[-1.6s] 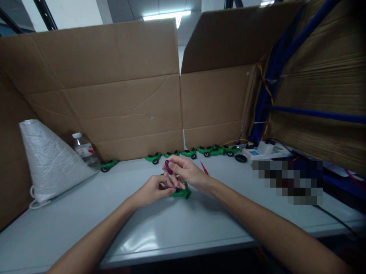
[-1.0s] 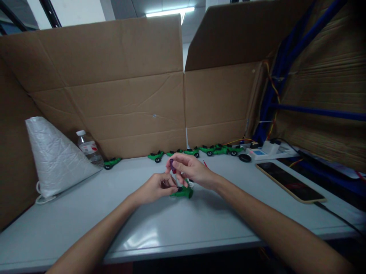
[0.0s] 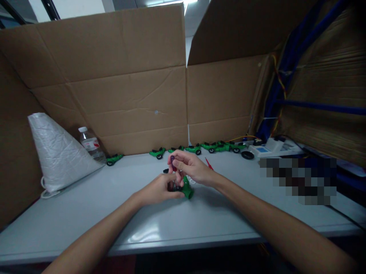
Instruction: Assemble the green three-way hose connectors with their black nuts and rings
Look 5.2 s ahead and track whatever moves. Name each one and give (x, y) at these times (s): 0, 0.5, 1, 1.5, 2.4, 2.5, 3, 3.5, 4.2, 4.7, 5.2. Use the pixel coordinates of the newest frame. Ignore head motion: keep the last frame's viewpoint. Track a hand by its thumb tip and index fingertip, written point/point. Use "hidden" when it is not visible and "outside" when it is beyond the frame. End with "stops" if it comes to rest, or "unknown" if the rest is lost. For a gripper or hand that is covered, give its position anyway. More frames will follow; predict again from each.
green three-way hose connector: (185, 189) (186, 191) (185, 192) (183, 198) (178, 195) (177, 197) (171, 196) stops
left hand: (185, 197)/(181, 190) (185, 197)/(179, 192) (182, 198)/(182, 189) (177, 202)/(182, 195) (178, 189)/(178, 181) (178, 190)/(178, 184) (180, 192)/(179, 189) stops

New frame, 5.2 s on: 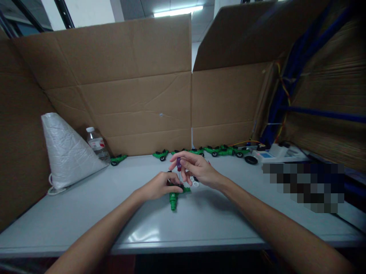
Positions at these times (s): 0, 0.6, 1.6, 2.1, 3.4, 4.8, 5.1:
right hand: (181, 161)/(173, 162) (177, 167)/(176, 167) (174, 163)/(186, 165) (181, 161)/(175, 160) (178, 160)/(172, 159) (174, 164)/(179, 165) (177, 162)/(186, 164)

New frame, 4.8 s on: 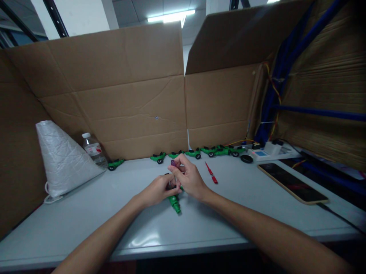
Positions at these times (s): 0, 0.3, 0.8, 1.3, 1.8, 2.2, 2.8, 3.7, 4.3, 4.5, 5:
purple-handled screwdriver: (174, 165) (180, 165) (181, 163) (178, 163) (173, 167) (175, 166) (175, 164) (176, 164) (174, 170) (173, 169) (176, 164)
right hand: (169, 167)/(175, 169) (173, 165)/(182, 167) (176, 164)/(181, 166) (177, 163)/(173, 164) (171, 169)/(171, 172) (170, 170)/(175, 170) (173, 167)/(168, 159) (173, 168)/(169, 163) (173, 170)/(171, 174) (174, 168)/(171, 173) (173, 168)/(174, 167)

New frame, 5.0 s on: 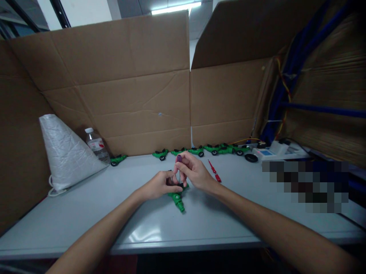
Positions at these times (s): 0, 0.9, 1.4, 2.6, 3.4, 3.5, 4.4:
purple-handled screwdriver: (180, 161) (180, 166) (178, 169) (180, 163) (180, 165) (179, 167) (180, 163)
right hand: (177, 164)/(177, 164) (179, 163)/(177, 171) (179, 166)/(177, 175) (178, 161)/(177, 167) (179, 161)/(177, 168) (179, 164)/(177, 172) (179, 161)/(177, 168)

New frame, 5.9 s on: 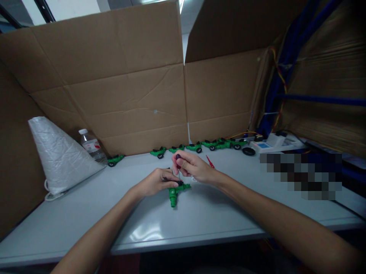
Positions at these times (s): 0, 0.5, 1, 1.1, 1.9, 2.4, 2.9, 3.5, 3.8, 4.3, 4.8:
green three-way hose connector: (174, 192) (176, 194) (182, 188) (183, 188) (184, 195) (183, 191) (176, 173) (171, 165) (171, 164) (168, 164) (162, 160)
purple-handled screwdriver: (178, 161) (178, 159) (179, 159) (181, 157) (184, 156) (191, 150) hidden hidden hidden hidden hidden
left hand: (180, 187)/(182, 184) (182, 187)/(179, 187) (180, 184)/(175, 186) (181, 184)/(177, 185) (186, 191)/(178, 187) (183, 184)/(183, 183) (174, 168)/(174, 166) (169, 162)/(171, 161) (169, 161)/(167, 156) (171, 161)/(167, 156) (171, 161)/(165, 159)
right hand: (176, 160)/(176, 167) (175, 159)/(176, 166) (176, 159)/(177, 167) (177, 157)/(178, 163) (179, 154)/(181, 163) (186, 150)/(186, 150) (194, 156)/(197, 152) (198, 163)/(198, 157) (198, 163)/(197, 160) (196, 164)/(198, 161) (193, 159)/(194, 158)

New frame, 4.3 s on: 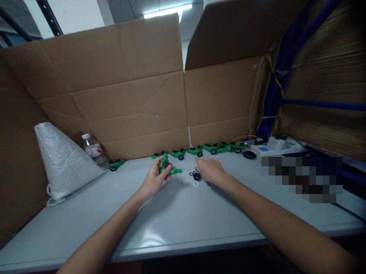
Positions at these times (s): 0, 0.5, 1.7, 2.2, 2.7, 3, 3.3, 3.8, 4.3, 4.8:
green three-way hose connector: (169, 167) (163, 164) (154, 160) (155, 160) (162, 161) (162, 159) (159, 158) (164, 158) stops
black plastic nut: (197, 176) (197, 176) (169, 173) (169, 174) (177, 174) (179, 175) (179, 170) (178, 159) stops
left hand: (173, 165)/(168, 160) (172, 165)/(167, 162) (160, 162)/(155, 157) (163, 163)/(156, 157) (168, 168)/(164, 158) (168, 165)/(162, 159) (167, 162)/(159, 160) (172, 165)/(165, 159) (174, 169)/(168, 157) (173, 169)/(170, 157)
right hand: (198, 167)/(199, 164) (194, 162)/(196, 162) (177, 180)/(171, 175) (179, 178)/(167, 177) (181, 177)/(179, 176) (181, 176)/(180, 176) (182, 173)/(179, 172) (179, 161)/(176, 158) stops

